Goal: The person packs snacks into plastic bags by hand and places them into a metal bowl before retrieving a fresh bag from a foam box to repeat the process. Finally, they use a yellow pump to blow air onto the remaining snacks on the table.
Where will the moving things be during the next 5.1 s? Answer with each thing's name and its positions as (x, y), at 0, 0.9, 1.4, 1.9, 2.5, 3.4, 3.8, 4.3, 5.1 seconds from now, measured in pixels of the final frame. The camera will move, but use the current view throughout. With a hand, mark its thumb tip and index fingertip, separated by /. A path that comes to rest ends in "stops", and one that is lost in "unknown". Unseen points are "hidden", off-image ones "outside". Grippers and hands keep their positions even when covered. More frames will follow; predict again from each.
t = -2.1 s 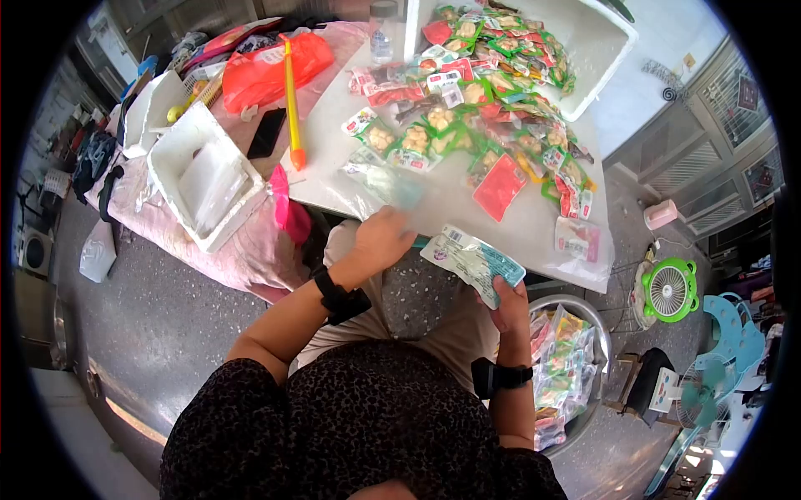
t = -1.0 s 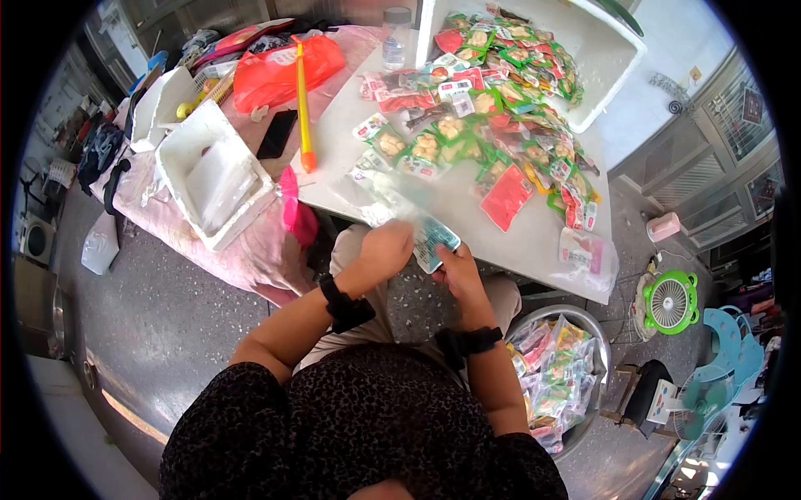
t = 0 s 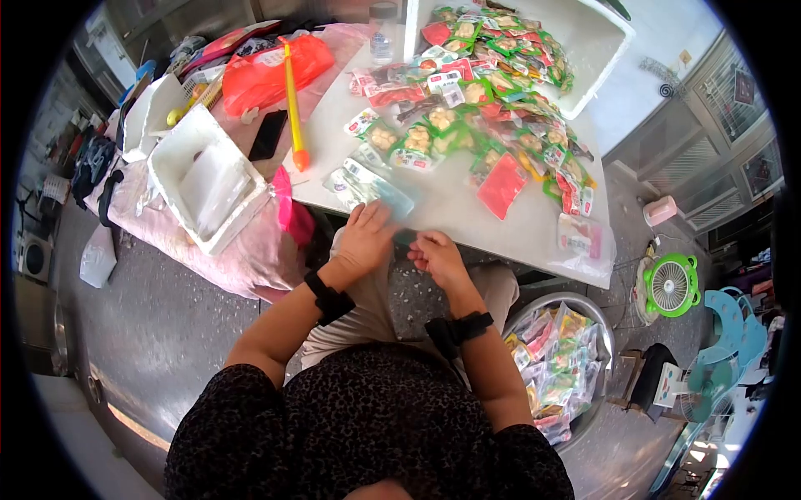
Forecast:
teal and white snack packet: (373, 191) (483, 310) (568, 360) (592, 413) hidden hidden hidden hidden hidden
clear plastic bag with teal snacks: (372, 189) (500, 315) (571, 359) (594, 413) (584, 400) hidden hidden hidden hidden
clear plastic bag: hidden hidden hidden hidden hidden hidden hidden (211, 192) (376, 207)
left hand: (387, 236)/(393, 222) (414, 266)/(422, 251) (370, 257)/(377, 246) unknown
right hand: (421, 238)/(417, 235) (507, 316)/(505, 314) (578, 371)/(576, 372) (598, 428)/(598, 427) (559, 395)/(560, 392) (488, 291)/(491, 282) (483, 290)/(485, 282) (481, 289)/(483, 279) (419, 222)/(417, 226)

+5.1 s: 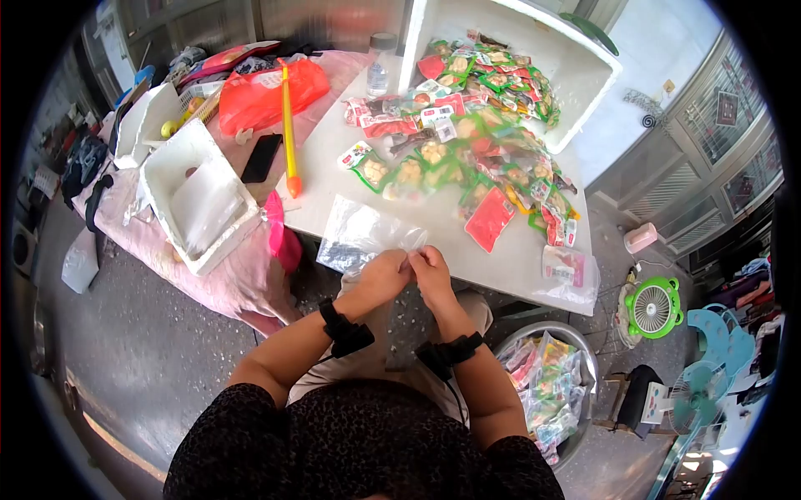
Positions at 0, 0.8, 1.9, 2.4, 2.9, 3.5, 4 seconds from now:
clear plastic bag: (369, 237) (401, 212) (382, 221) (389, 222) (389, 216) (384, 214) (377, 217)
red snack packet: (489, 219) (490, 215) (457, 255) (416, 238) (397, 216) stops
red snack packet: hidden hidden hidden hidden hidden (556, 223) (511, 222)
left hand: (411, 269)/(401, 269) (398, 247)/(394, 246) (414, 244)/(412, 243) (420, 255)/(421, 248) (411, 247)/(415, 239) (409, 252)/(408, 249) (411, 252)/(412, 243)
right hand: (410, 254)/(409, 257) (464, 240)/(475, 224) (482, 263)/(475, 253) (440, 247)/(435, 246) (426, 234)/(419, 231) (549, 233)/(553, 234) (534, 241)/(531, 237)

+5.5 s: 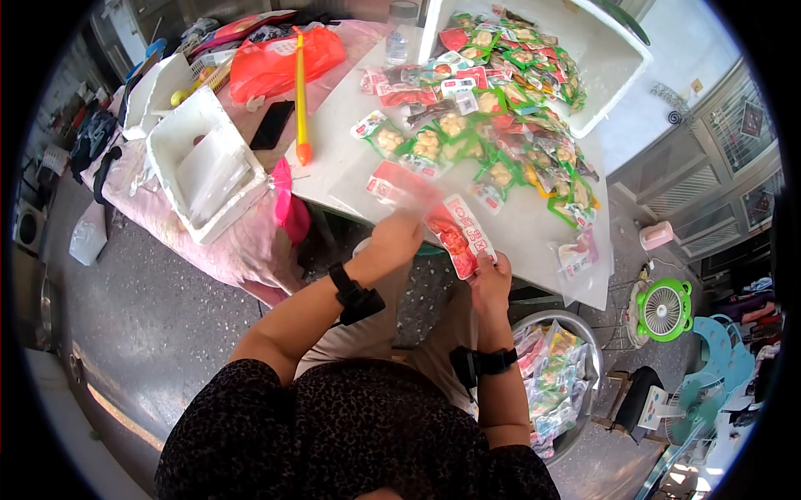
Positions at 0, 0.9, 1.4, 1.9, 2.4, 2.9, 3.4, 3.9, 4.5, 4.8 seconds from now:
clear plastic bag: (390, 191) (391, 203) (379, 191) (376, 186) (376, 187) stops
red snack packet: (459, 235) (402, 222) (373, 192) (372, 185) (371, 186) (373, 190) (367, 190) stops
red snack packet: hidden hidden hidden (508, 127) (510, 131) (452, 237) (487, 241) (448, 257) (438, 238) (435, 235)
left hand: (417, 226)/(415, 222) (417, 243)/(420, 235) (411, 232)/(413, 227) (406, 237)/(407, 231) (417, 238)/(415, 220) (438, 225)/(452, 216) (433, 229)/(431, 200) (403, 232)/(404, 223) (405, 225)/(408, 212) (410, 231)/(410, 222)
right hand: (484, 250)/(481, 247) (434, 227)/(436, 227) (424, 209)/(416, 205) (502, 151)/(507, 147) (522, 153)/(520, 147) (482, 257)/(486, 241) (501, 268)/(499, 251) (470, 271)/(466, 259) (463, 247)/(457, 237) (459, 237)/(452, 228)

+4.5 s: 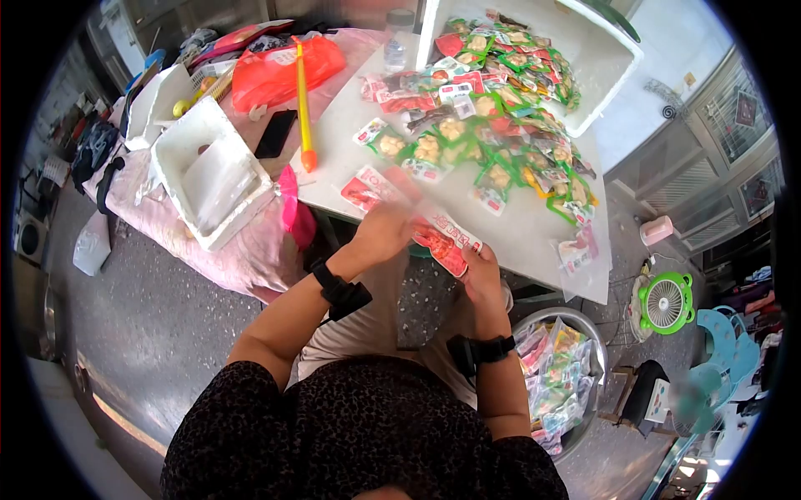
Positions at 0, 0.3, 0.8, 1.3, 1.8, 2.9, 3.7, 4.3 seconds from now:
clear plastic bag: (383, 195) (382, 197) (386, 199) (387, 199) (395, 206) (466, 225) (499, 245) (482, 292)
red snack packet: (442, 239) (439, 235) (417, 217) (396, 200) (393, 199) hidden hidden hidden
left hand: (409, 227)/(412, 214) (415, 232)/(415, 224) (418, 247)/(419, 235) (414, 247)/(417, 232) (387, 245)/(403, 226) (454, 211)/(466, 195) (478, 234)/(486, 224) (459, 273)/(460, 272)
right hand: (465, 247)/(460, 237) (461, 237)/(455, 228) (427, 239)/(425, 238) (422, 222)/(424, 216) (446, 228)/(446, 215) (506, 207)/(507, 201) (536, 248)/(539, 242) (493, 294)/(497, 283)

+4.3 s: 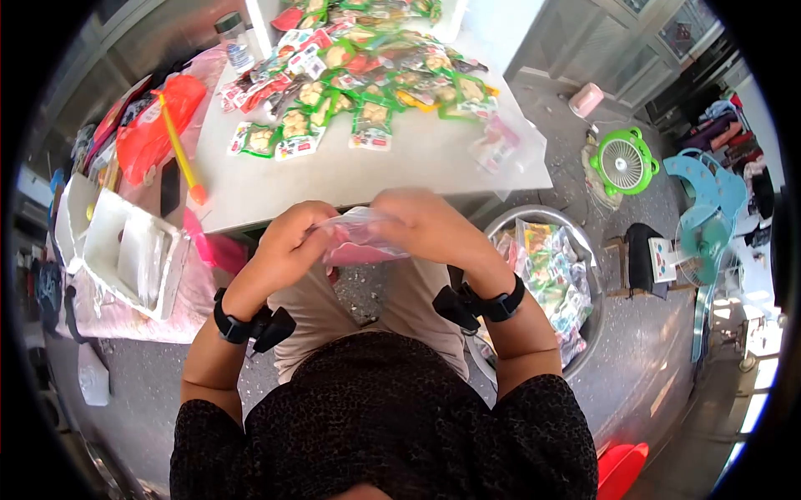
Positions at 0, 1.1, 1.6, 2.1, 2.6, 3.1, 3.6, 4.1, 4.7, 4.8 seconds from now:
clear plastic bag: (360, 237) (569, 323) (582, 320) hidden hidden hidden hidden hidden hidden hidden
clear plastic bag: hidden hidden hidden hidden (147, 261) (130, 261) (273, 201) (266, 184) stops
left hand: (329, 230)/(331, 228) (295, 253)/(297, 247) (293, 253)/(294, 247) (184, 259)/(178, 251) (139, 267)/(140, 268) (129, 247)/(130, 254) (288, 208)/(286, 210) (259, 196)/(257, 198) (276, 204)/(272, 192) (283, 199)/(277, 187)
right hand: (374, 234)/(378, 220) (588, 319)/(587, 320) (590, 332)/(591, 329) (466, 229)/(466, 222) (411, 242)/(409, 235) (410, 238)/(408, 231) (294, 191)/(298, 189) (278, 186)/(279, 186) (297, 138)/(291, 128) (311, 118)/(305, 106)

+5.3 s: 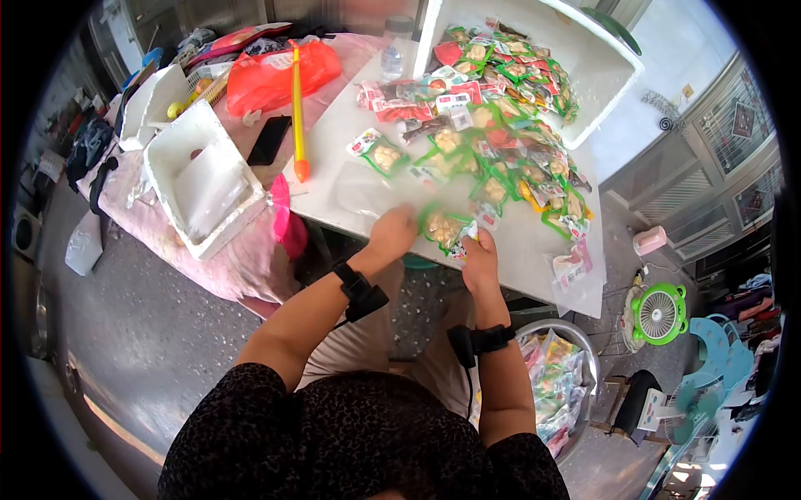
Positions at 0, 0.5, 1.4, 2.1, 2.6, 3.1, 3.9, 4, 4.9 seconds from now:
clear plastic bag: (374, 197) (378, 207) (388, 207) (390, 203) (386, 211) (398, 217) (398, 217) (398, 217) (382, 203)
green snack packet: (449, 231) (426, 229) (410, 214) (399, 200) (393, 197) (405, 207) (405, 207) (405, 207) (394, 200)
green snack packet: (491, 197) (491, 197) (491, 197) (491, 192) (490, 211) (492, 211) (496, 212) stops
green snack packet: (378, 152) (378, 152) (378, 152) (378, 152) (378, 152) (377, 148) (418, 146) (426, 182) (446, 248)
left hand: (411, 220)/(409, 214) (415, 231)/(418, 226) (410, 243)/(414, 238) (407, 236)/(404, 230) (404, 215)/(403, 210) (398, 167)/(399, 156) (388, 128)/(387, 128) (393, 161)/(393, 161) (405, 235)/(403, 235)
right hand: (464, 237)/(462, 223) (441, 228)/(436, 219) (424, 232)/(420, 229) (470, 211)/(487, 201) (474, 238)/(490, 233) unknown

